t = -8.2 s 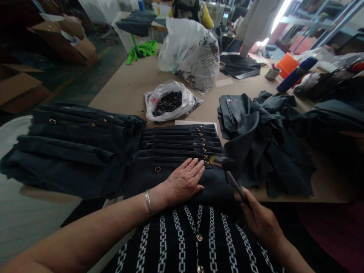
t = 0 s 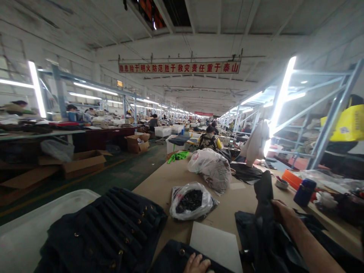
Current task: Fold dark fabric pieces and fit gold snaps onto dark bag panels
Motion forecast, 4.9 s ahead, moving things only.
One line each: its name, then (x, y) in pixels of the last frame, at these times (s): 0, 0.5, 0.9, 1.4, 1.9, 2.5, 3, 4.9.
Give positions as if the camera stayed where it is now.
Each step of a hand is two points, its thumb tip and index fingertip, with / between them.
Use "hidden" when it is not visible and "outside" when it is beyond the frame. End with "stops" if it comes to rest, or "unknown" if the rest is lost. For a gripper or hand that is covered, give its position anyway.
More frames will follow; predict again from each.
dark zippered bag panel: (267, 220) (240, 211) (245, 239) (262, 262) outside outside outside hidden
right hand: (270, 201)/(267, 205) (238, 244)/(235, 243) (248, 248)/(241, 238) (283, 253)/(272, 243) unknown

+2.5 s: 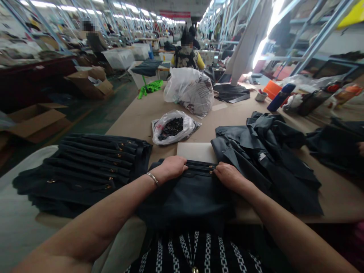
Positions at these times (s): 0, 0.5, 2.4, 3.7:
dark zippered bag panel: hidden hidden (243, 163) (193, 196)
left hand: (187, 168)/(183, 168) (191, 166)/(193, 166) (226, 159)/(223, 157) (185, 163)/(181, 160)
right hand: (215, 169)/(217, 175) (214, 168)/(216, 172) (283, 152)/(269, 133) (212, 166)/(216, 170)

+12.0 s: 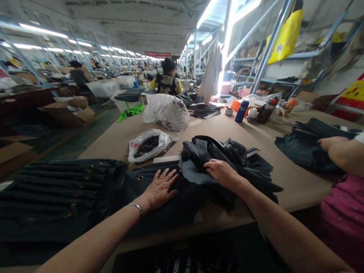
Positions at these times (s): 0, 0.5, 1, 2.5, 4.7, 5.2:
dark zippered bag panel: (208, 163) (202, 168) (167, 187) (164, 199) hidden hidden
dark zippered bag panel: hidden hidden hidden (208, 158) (155, 137) (143, 145)
left hand: (177, 190)/(178, 175) (172, 184)/(174, 172) (151, 174)/(148, 180) (173, 190)/(178, 182) (190, 158)/(192, 151) (186, 156)/(188, 155)
right hand: (208, 169)/(205, 168) (206, 153)/(208, 154) (183, 170)/(179, 167) (228, 152)/(229, 158) unknown

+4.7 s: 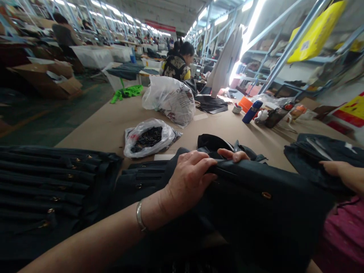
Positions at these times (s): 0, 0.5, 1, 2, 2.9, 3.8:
dark zippered bag panel: hidden hidden (222, 192) (159, 208) (161, 215) (161, 215)
dark zippered bag panel: hidden hidden hidden hidden (246, 170) (214, 165)
left hand: (215, 174)/(216, 164) (207, 168)/(207, 166) (194, 180)/(193, 173) (156, 183)/(153, 183) (173, 201)/(179, 192) (208, 170)/(202, 175)

